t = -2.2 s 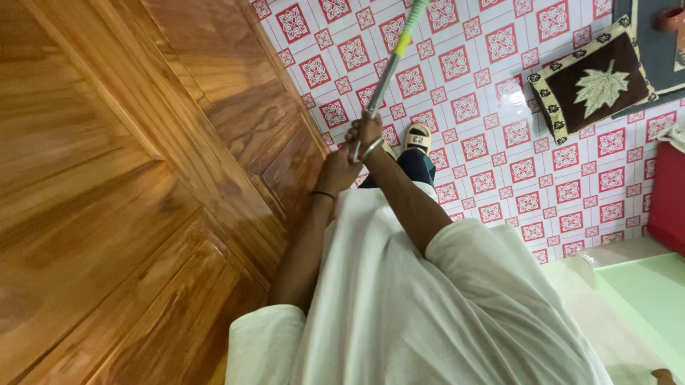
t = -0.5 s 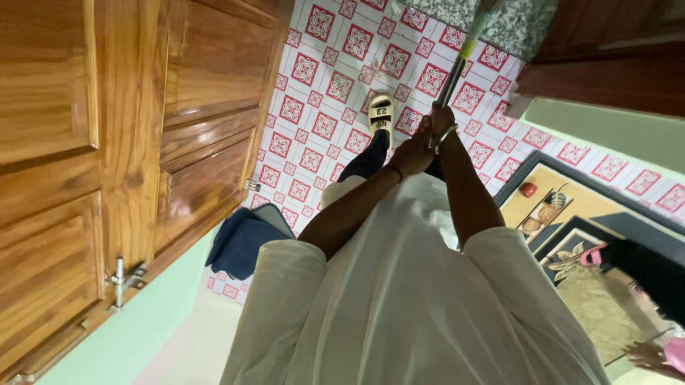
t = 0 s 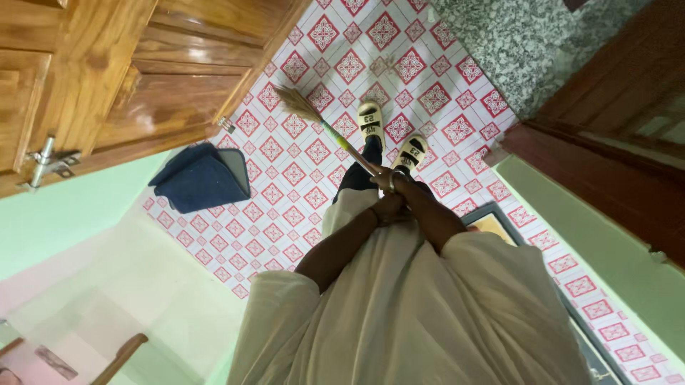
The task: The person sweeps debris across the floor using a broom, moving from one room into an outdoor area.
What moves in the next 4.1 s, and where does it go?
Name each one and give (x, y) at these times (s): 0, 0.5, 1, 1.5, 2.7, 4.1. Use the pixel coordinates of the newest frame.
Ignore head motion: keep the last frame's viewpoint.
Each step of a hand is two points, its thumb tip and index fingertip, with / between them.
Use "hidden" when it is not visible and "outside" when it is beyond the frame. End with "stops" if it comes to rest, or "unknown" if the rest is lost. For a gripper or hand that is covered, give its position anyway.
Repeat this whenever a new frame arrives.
grass broom with metal handle and green-yellow band: (341, 142) (419, 80) (357, 62) outside (498, 26) outside
left hand: (420, 201)/(421, 202) (442, 175)/(442, 172) (418, 133)/(420, 133) (456, 97)/(456, 91) (531, 153)/(526, 159) outside
right hand: (369, 184)/(363, 165) (418, 136)/(427, 116) (374, 104)/(375, 86) (420, 56)/(427, 36) (500, 101)/(510, 75) outside

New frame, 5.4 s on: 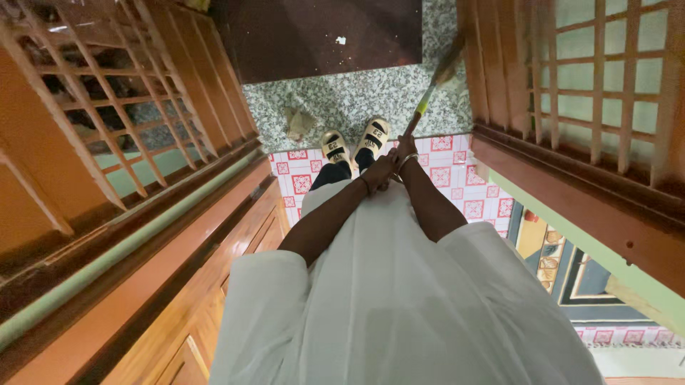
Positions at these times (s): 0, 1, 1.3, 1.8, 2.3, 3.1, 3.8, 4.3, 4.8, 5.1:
grass broom with metal handle and green-yellow band: (422, 107) (368, 92) (411, 53) (332, 139) (320, 135) (287, 160) (280, 171) (291, 170) (301, 154) (296, 135)
left hand: (397, 162)/(391, 155) (457, 127)/(461, 129) (492, 138)/(481, 112) (419, 143)/(421, 140) (405, 138)/(410, 131) (340, 165)/(347, 156) (329, 172)/(340, 168) (346, 235)/(346, 233) (382, 248)/(384, 244) (357, 258)/(358, 250)
right hand: (400, 128)/(401, 131) (402, 118)/(397, 105) (436, 89)/(432, 89) (374, 143)/(368, 139) (363, 136)/(357, 131) (313, 163)/(312, 158) (313, 168)/(317, 169) (313, 172)/(322, 176) (322, 153)/(324, 154) (329, 139)/(324, 136)

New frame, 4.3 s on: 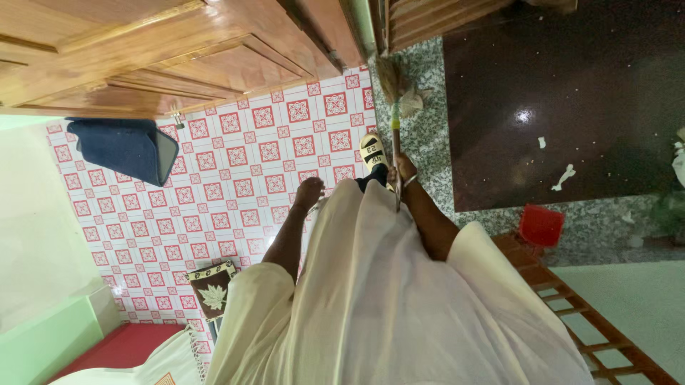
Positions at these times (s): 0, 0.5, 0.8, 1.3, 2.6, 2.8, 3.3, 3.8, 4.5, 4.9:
grass broom with metal handle and green-yellow band: (395, 122) (411, 132) (438, 131) (438, 94) (512, 80) (532, 77) (529, 67) (524, 57) (553, 57) (539, 82)
left hand: (326, 183)/(328, 183) (319, 223)/(321, 222) (309, 201)/(313, 199) (321, 188)/(316, 190) (375, 89)/(372, 93) (375, 94)/(371, 98) (390, 108)/(384, 116) (393, 109)/(386, 118) (390, 108)/(385, 112) (392, 118)/(385, 122)
right hand: (395, 146)/(390, 155) (414, 155)/(410, 155) (436, 166)/(435, 159) (439, 123)/(438, 123) (512, 111)/(507, 112) (524, 112)/(518, 113) (524, 94)/(516, 97) (524, 84)/(514, 88) (545, 86)/(533, 92) (537, 126)/(527, 130)

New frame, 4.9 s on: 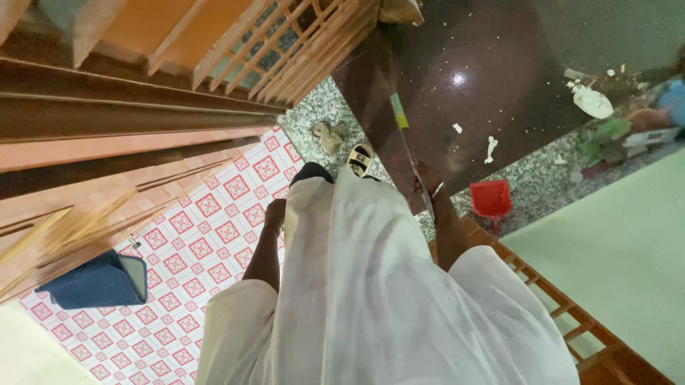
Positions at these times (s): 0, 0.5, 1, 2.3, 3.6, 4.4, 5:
grass broom with metal handle and green-yellow band: (401, 121) (431, 139) (359, 198) (390, 229) (311, 239) (333, 255) (348, 252)
left hand: (294, 199)/(292, 202) (287, 207)/(287, 208) (287, 254)/(286, 252) (300, 293)/(298, 293) (239, 267)/(243, 263) (236, 260)/(242, 257) (236, 259)/(238, 259)
right hand: (416, 158)/(412, 161) (420, 178)/(418, 178) (374, 235)/(376, 229) (396, 274)/(402, 258) (315, 281)/(320, 269) (324, 296)/(336, 285) (335, 287)/(346, 277)

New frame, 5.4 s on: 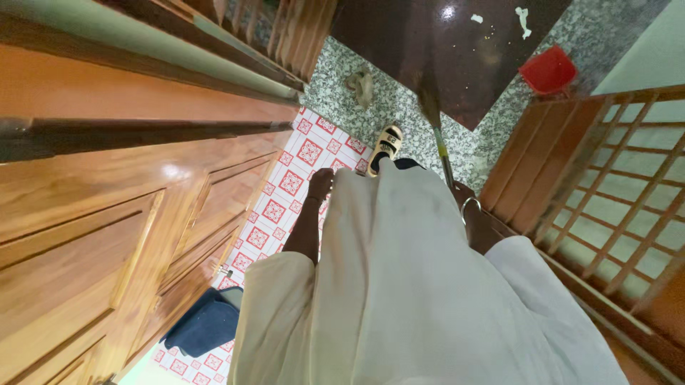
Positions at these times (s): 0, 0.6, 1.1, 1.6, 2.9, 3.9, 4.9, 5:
grass broom with metal handle and green-yellow band: (442, 150) (457, 130) (424, 120) (451, 116) (435, 98) (433, 21) outside outside
left hand: (335, 174)/(337, 171) (332, 169)/(333, 171) (318, 163)/(321, 165) (294, 134)/(297, 135) (325, 133)/(325, 133) (309, 50)/(311, 58) (309, 34)/(307, 29) (311, 48)/(303, 44)
right hand: (444, 180)/(446, 175) (458, 176)/(464, 163) (468, 172)/(463, 156) (458, 161)/(460, 150) (450, 141)/(454, 129) (440, 64)/(441, 60) (418, 36)/(422, 32) (431, 28)/(437, 19)

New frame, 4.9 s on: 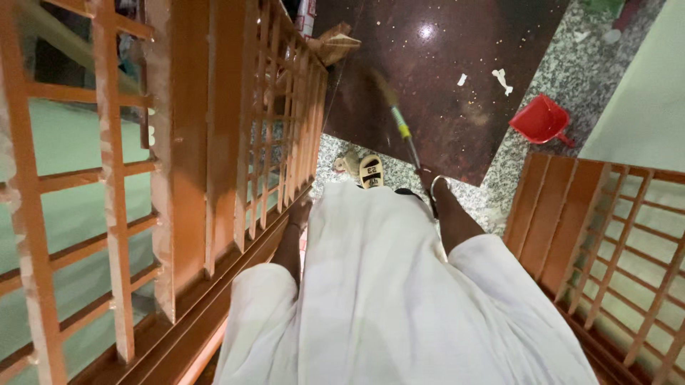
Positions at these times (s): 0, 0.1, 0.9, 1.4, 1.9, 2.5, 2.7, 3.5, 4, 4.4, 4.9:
grass broom with metal handle and green-yellow band: (404, 129) (414, 124) (462, 172) (486, 236) (480, 271) (487, 161) (499, 191) (521, 276) (512, 278) (518, 290) (511, 298)
left hand: (313, 195)/(310, 187) (317, 199)/(309, 193) (409, 185)/(412, 184) (463, 273)/(454, 276) (451, 264)/(429, 263) (450, 191)/(433, 198) (451, 197)/(433, 203) (475, 108)/(467, 109) (472, 103)/(467, 103) (465, 112)/(466, 107) (469, 115)/(461, 111)
right hand: (409, 172)/(411, 164) (419, 168)/(422, 155) (464, 220)/(463, 212) (485, 278)/(478, 278) (465, 248)/(455, 247) (451, 181)/(447, 184) (459, 217)/(449, 217) (489, 271)/(484, 268) (483, 273)/(480, 276) (495, 271)/(489, 273) (486, 282)/(482, 289)

